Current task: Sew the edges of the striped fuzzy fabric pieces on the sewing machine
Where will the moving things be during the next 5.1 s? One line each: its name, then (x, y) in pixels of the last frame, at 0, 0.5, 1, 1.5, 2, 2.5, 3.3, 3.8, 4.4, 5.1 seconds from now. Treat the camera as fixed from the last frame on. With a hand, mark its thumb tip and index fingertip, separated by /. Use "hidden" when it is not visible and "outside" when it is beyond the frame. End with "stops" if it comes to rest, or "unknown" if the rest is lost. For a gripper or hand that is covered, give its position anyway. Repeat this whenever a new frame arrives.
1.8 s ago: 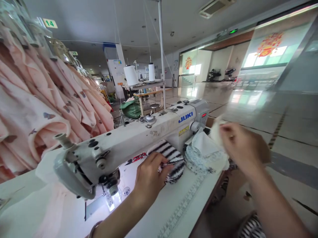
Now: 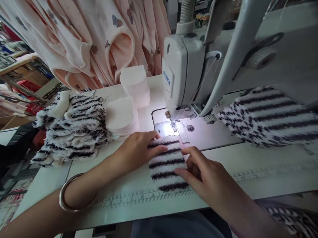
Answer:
striped fuzzy fabric piece: (168, 164) (167, 164) (168, 161) (174, 156) (173, 147) (173, 147) (167, 136) (162, 126) (166, 129) (166, 138)
left hand: (165, 148)/(158, 145) (163, 140)/(158, 143) (163, 136)/(158, 137) (169, 151)/(179, 139) (167, 142)/(176, 135) (165, 149)/(169, 151) (168, 148)/(175, 144) (163, 136)/(170, 135) (163, 133)/(166, 136) (165, 134)/(170, 136)
right hand: (178, 167)/(180, 159) (183, 167)/(173, 150) (184, 165)/(177, 146) (192, 154)/(175, 142) (193, 146)/(174, 133) (204, 143)/(185, 145) (183, 163)/(170, 152) (189, 149)/(168, 138) (189, 149)/(171, 133) (190, 149)/(171, 133)

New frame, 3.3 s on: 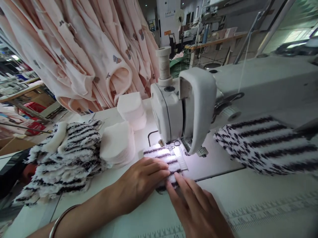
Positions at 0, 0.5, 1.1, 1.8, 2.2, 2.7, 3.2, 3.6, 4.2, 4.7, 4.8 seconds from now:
striped fuzzy fabric piece: (164, 165) (159, 154) (163, 157) (163, 169) (167, 168) (170, 166) (166, 162) (162, 157) (151, 138) stops
left hand: (165, 182)/(173, 177) (160, 166)/(168, 164) (160, 162)/(164, 164) (162, 164)/(167, 165) (161, 171)/(170, 168) (170, 172)/(175, 168) (171, 182)/(176, 183) (173, 181)/(181, 175) (162, 158)/(166, 158) (158, 156)/(161, 160) (158, 156)/(162, 159)
right hand: (183, 201)/(168, 185) (188, 181)/(166, 168) (188, 182)/(168, 162) (189, 182)/(168, 162) (194, 173)/(172, 162) (210, 179)/(182, 165) (217, 199)/(186, 175) (197, 188)/(179, 171) (194, 174)/(173, 160) (196, 189)/(175, 170) (196, 191)/(175, 170)

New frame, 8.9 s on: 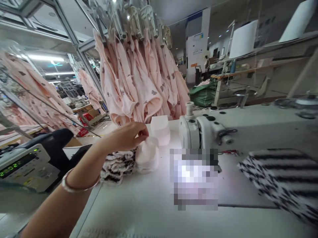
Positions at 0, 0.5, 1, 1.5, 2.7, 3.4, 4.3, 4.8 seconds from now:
striped fuzzy fabric piece: (286, 173) outside (190, 193) (180, 197) (183, 193) (189, 190) stops
thin white lining piece: (148, 145) (159, 173) (174, 212) hidden hidden hidden hidden hidden
left hand: (144, 138)/(147, 142) outside (192, 185)/(195, 186) (178, 182)/(177, 183) (177, 175)/(185, 170) (186, 183)/(195, 176) (185, 191)/(187, 195) (184, 192)/(186, 195)

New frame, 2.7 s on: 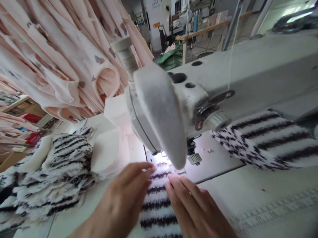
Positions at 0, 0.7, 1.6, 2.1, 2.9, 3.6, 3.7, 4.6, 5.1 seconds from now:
striped fuzzy fabric piece: (158, 202) (165, 190) (170, 187) (168, 186) (162, 178) (152, 159) (151, 160) (160, 167) (160, 175)
left hand: (146, 182)/(156, 171) (161, 182)/(170, 169) (161, 193)/(165, 196) (161, 193)/(163, 195) (161, 197)/(173, 193) (156, 175)/(160, 172) (156, 174)/(159, 173) (154, 170)/(158, 174) (157, 183)/(166, 178)
right hand: (185, 205)/(166, 186) (183, 187)/(167, 169) (197, 182)/(183, 188) (199, 193)/(176, 188) (185, 219)/(169, 201) (191, 177)/(166, 169) (192, 171)/(170, 165) (189, 184)/(165, 169) (190, 179)/(168, 168)

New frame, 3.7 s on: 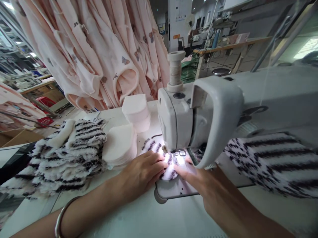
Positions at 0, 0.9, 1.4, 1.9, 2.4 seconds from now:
striped fuzzy fabric piece: (160, 159) (168, 166) (167, 174) (169, 171) (167, 168)
left hand: (163, 172)/(166, 173) (162, 169)/(165, 173) (163, 181)/(172, 178) (172, 191)/(179, 183) (174, 198)/(182, 196)
right hand: (200, 177)/(177, 167) (195, 189)/(172, 170) (197, 184)/(175, 170) (223, 203)/(188, 179) (211, 219)/(184, 191)

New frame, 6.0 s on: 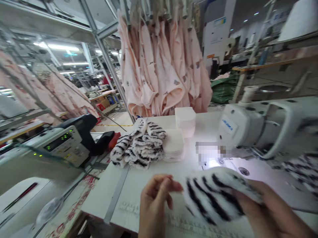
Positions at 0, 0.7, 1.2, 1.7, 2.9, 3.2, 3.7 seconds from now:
striped fuzzy fabric piece: (304, 169) (304, 169) (304, 169) outside (220, 199) (214, 197) (204, 195)
thin white lining piece: hidden hidden (179, 138) (241, 200) hidden hidden hidden
left hand: (173, 183)/(176, 181) (128, 126)/(126, 122) (175, 137)/(177, 140) (237, 200)/(235, 197) (216, 178)/(213, 179) (216, 171)/(212, 170) (212, 165)/(206, 166)

